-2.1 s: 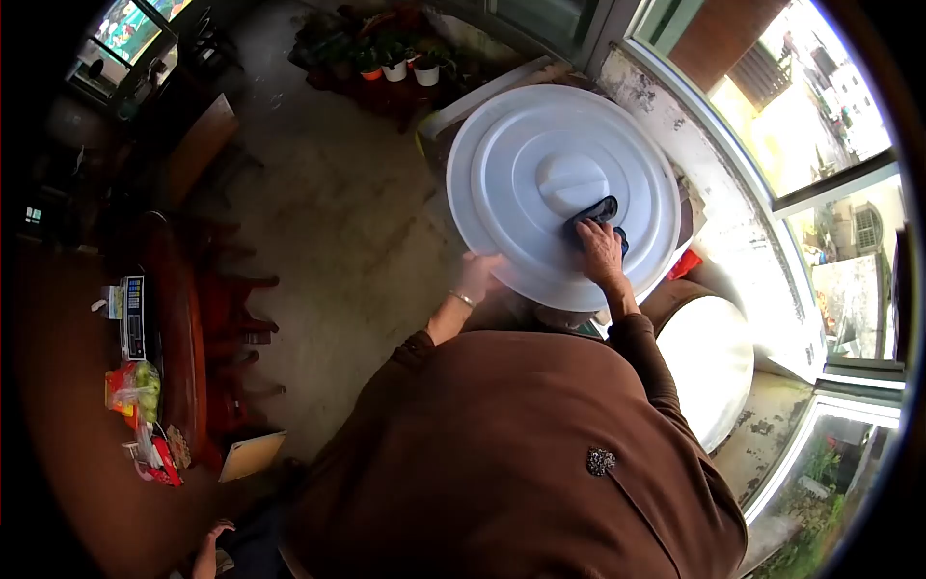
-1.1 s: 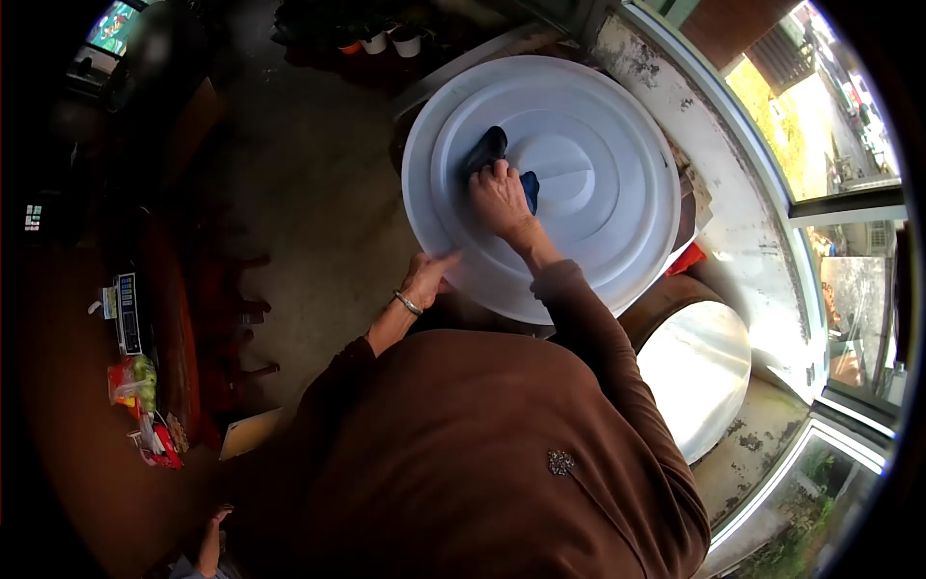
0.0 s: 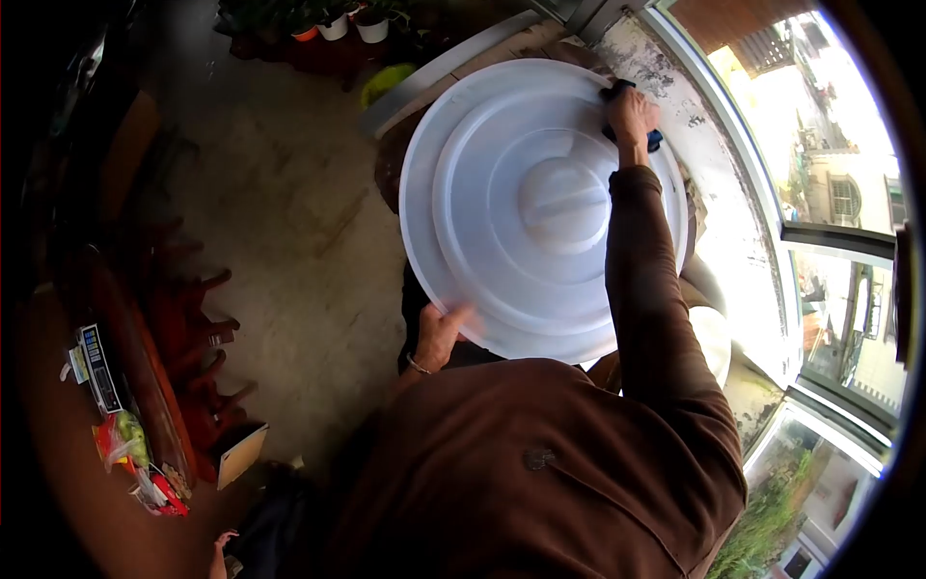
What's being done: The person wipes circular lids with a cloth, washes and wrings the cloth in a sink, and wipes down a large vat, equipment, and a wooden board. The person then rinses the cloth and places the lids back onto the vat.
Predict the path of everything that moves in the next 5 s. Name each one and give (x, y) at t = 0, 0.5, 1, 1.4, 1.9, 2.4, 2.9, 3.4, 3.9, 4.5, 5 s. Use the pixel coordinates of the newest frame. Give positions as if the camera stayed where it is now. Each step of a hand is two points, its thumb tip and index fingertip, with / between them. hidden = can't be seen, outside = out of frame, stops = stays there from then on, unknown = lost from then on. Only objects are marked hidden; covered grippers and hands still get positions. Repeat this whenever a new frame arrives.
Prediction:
blue and grey cloth: (627, 113) (462, 134) (449, 269) (423, 252) (483, 88) (586, 93) (678, 214) (659, 294) (625, 366) (646, 257) (559, 287)
white plastic lid: (550, 208) (546, 213) (554, 226) (554, 221) (561, 215) (571, 220) (569, 225) stops
left hand: (472, 306)/(471, 302) (469, 300)/(472, 311) (464, 299)/(459, 286) (456, 299)/(449, 284) (466, 298)/(465, 292) (471, 292)/(468, 290) (469, 293)/(461, 284) (469, 292)/(463, 286) (470, 290)/(461, 285) (466, 290)/(462, 288) (461, 292)/(459, 293)
right hand: (615, 94)/(618, 97) (425, 142)/(430, 130) (455, 312)/(450, 305) (405, 294)/(401, 289) (439, 95)/(434, 85) (582, 78)/(562, 61) (684, 209)/(671, 184) (652, 305)/(655, 300) (637, 352)/(630, 338) (616, 247)/(636, 236) (522, 308)/(526, 278)

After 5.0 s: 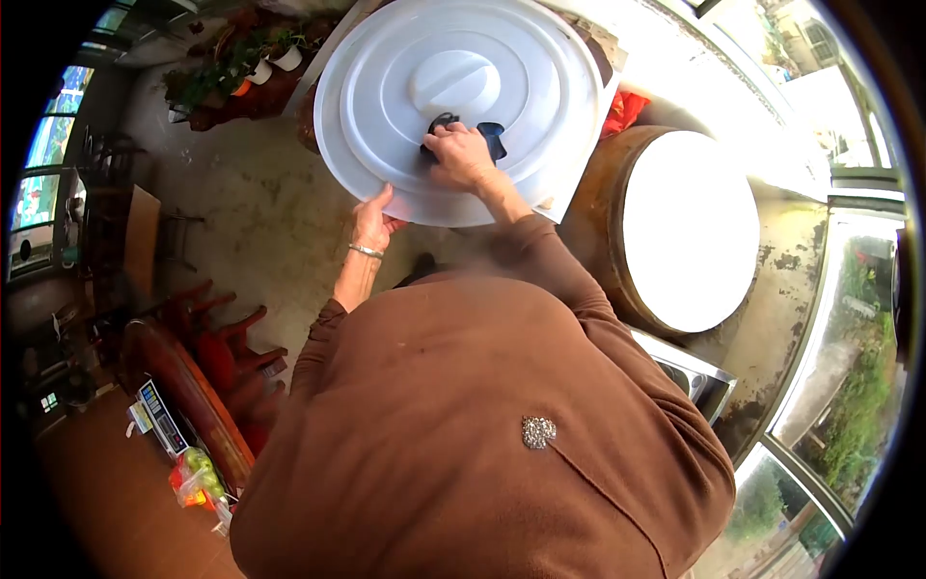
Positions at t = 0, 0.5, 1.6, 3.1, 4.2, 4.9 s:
blue and grey cloth: (467, 139) (477, 75) (372, 168) (556, 73) (403, 114) (654, 239)
left hand: (387, 185)/(393, 190) (387, 183)/(391, 188) (329, 187)/(395, 184) (354, 169)/(370, 168) (365, 175)/(380, 172) (337, 177)/(335, 184)
right hand: (441, 171)/(431, 145) (433, 73)/(449, 46) (350, 158)/(345, 146) (542, 37)/(538, 35) (388, 149)/(383, 140) (689, 255)/(686, 216)

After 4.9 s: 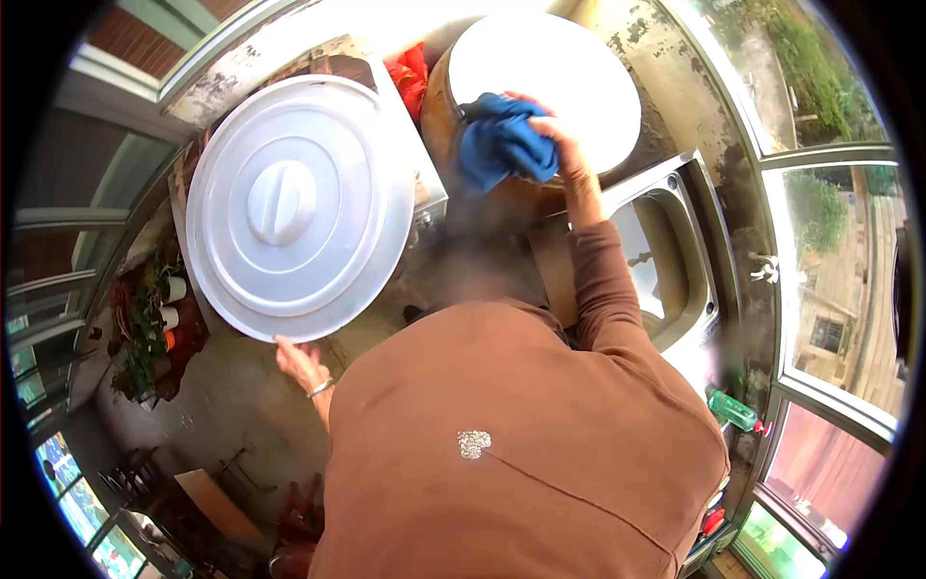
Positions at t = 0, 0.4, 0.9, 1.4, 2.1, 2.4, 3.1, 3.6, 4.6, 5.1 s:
blue and grey cloth: (501, 142) (547, 115) (556, 101) (568, 48) (566, 130) (570, 138) (597, 61) (506, 28) (501, 27) (603, 64)
white plastic lid: (292, 204) (307, 172) stops
left hand: (279, 337)/(285, 340) (489, 146)/(495, 131) (538, 141)/(522, 99) (539, 141)/(521, 104) (524, 128)/(521, 105) stops
right hand: (535, 123)/(506, 99) (518, 117)/(542, 92) (533, 116)/(536, 89) (563, 39)/(568, 25) (549, 133)/(573, 120) (568, 139)/(592, 133) (598, 48)/(612, 45) (485, 22)/(491, 7) (484, 25)/(483, 16) (597, 56)/(608, 51)

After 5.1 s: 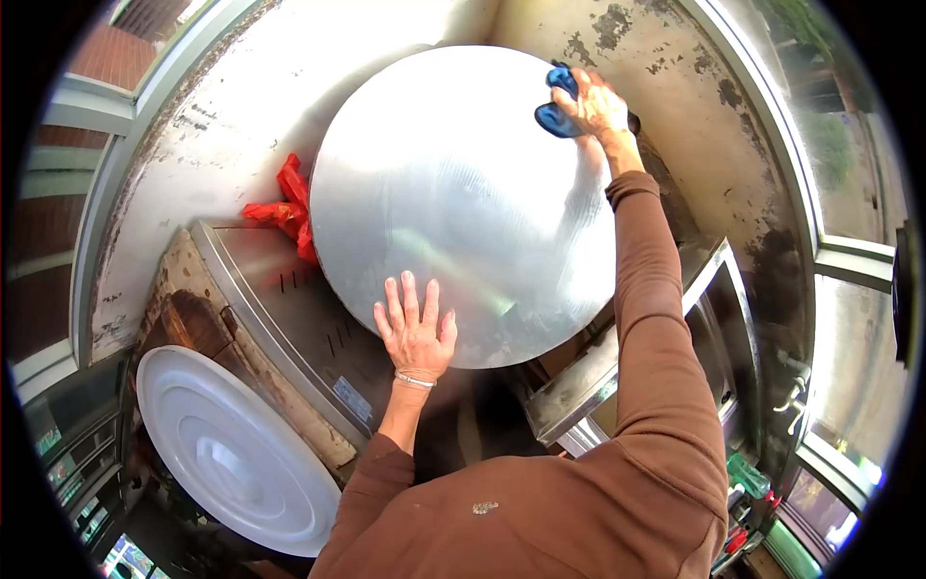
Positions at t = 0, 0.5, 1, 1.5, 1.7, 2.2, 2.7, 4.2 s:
blue and grey cloth: (567, 104) (598, 243) (387, 132) (346, 238) (347, 240) (377, 254) (516, 319) (654, 390)
left hand: (448, 314)/(433, 280) (445, 318)/(428, 288) (438, 323)/(423, 299) (435, 354)/(429, 333) (393, 397)/(397, 387) (472, 208)/(454, 179) (385, 188)/(383, 159) (640, 436)/(634, 408)
right hand: (554, 95)/(571, 74) (568, 229)/(601, 205) (310, 154)/(319, 111) (336, 321)/(309, 304) (333, 320)/(301, 295) (332, 336)/(321, 301) (459, 371)/(476, 337) (643, 392)/(645, 400)

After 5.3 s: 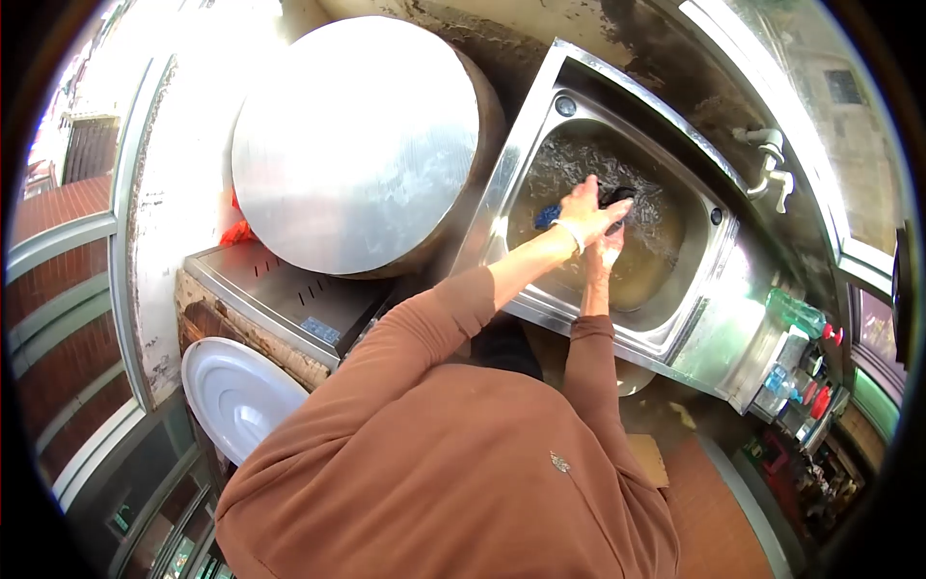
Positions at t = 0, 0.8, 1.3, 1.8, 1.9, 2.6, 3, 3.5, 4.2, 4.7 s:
blue and grey cloth: (605, 206) (596, 268) (632, 254) (648, 241) (643, 242) (604, 258) (624, 258) (561, 247) (161, 322) (311, 165)
left hand: (621, 208)/(594, 185) (627, 259)/(622, 250) (606, 178)/(644, 227) (704, 231)/(702, 204) (699, 240)/(699, 212) (618, 253)/(625, 244) (625, 278)/(629, 261) (432, 291)/(448, 269) (303, 299)/(301, 278) (313, 310)/(302, 297)
right hand: (589, 221)/(614, 208) (617, 284)/(599, 277) (661, 269)/(631, 244) (698, 300)/(654, 241) (662, 267)/(645, 249) (593, 290)/(605, 281) (590, 308)/(603, 285) (650, 250)/(643, 233) unknown

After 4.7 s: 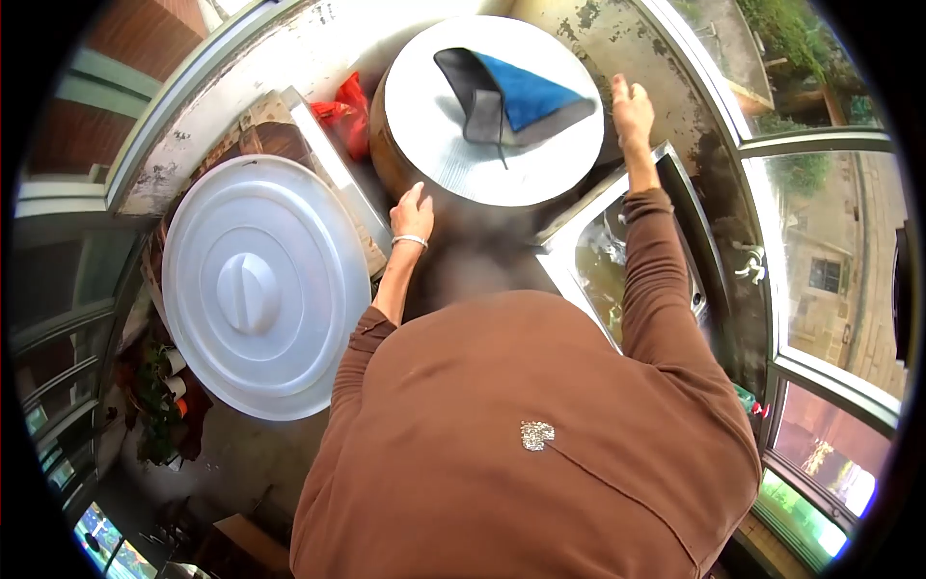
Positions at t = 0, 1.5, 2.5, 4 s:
blue and grey cloth: (512, 101) (439, 60) (585, 103) (578, 112)
left hand: (428, 197)/(418, 182) (460, 176)/(423, 139) (459, 171)/(428, 141) (472, 171)/(455, 177)
right hand: (615, 77)/(633, 89) (407, 70)/(400, 51) (582, 117)/(577, 95) (589, 102)/(598, 104)

